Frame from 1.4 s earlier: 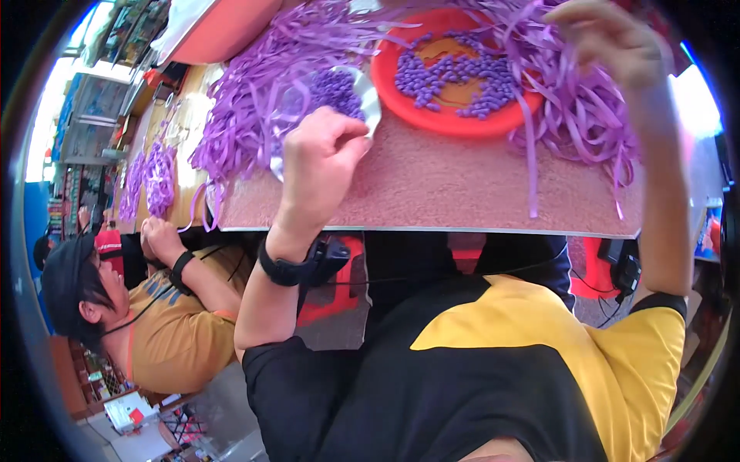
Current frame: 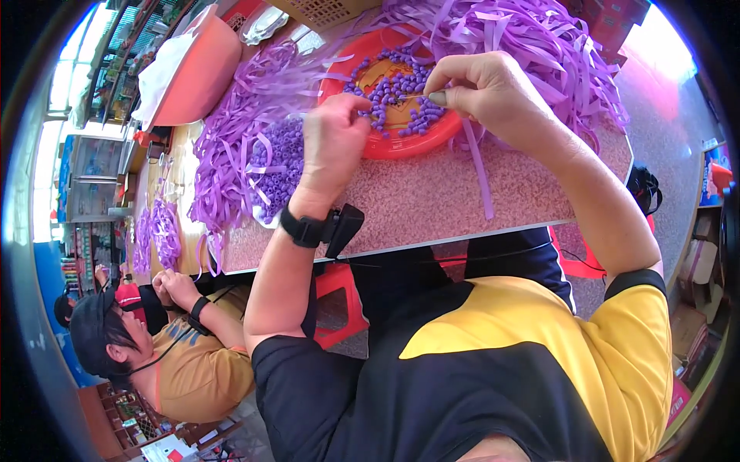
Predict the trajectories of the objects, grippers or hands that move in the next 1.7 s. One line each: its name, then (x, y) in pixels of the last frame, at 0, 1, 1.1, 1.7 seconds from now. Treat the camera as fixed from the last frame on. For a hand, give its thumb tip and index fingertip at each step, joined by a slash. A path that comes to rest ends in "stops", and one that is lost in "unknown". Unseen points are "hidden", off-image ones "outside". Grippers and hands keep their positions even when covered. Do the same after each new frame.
left hand: (368, 119)/(369, 111) (376, 95)/(384, 92) (378, 96)/(385, 93) (401, 104)/(392, 104)

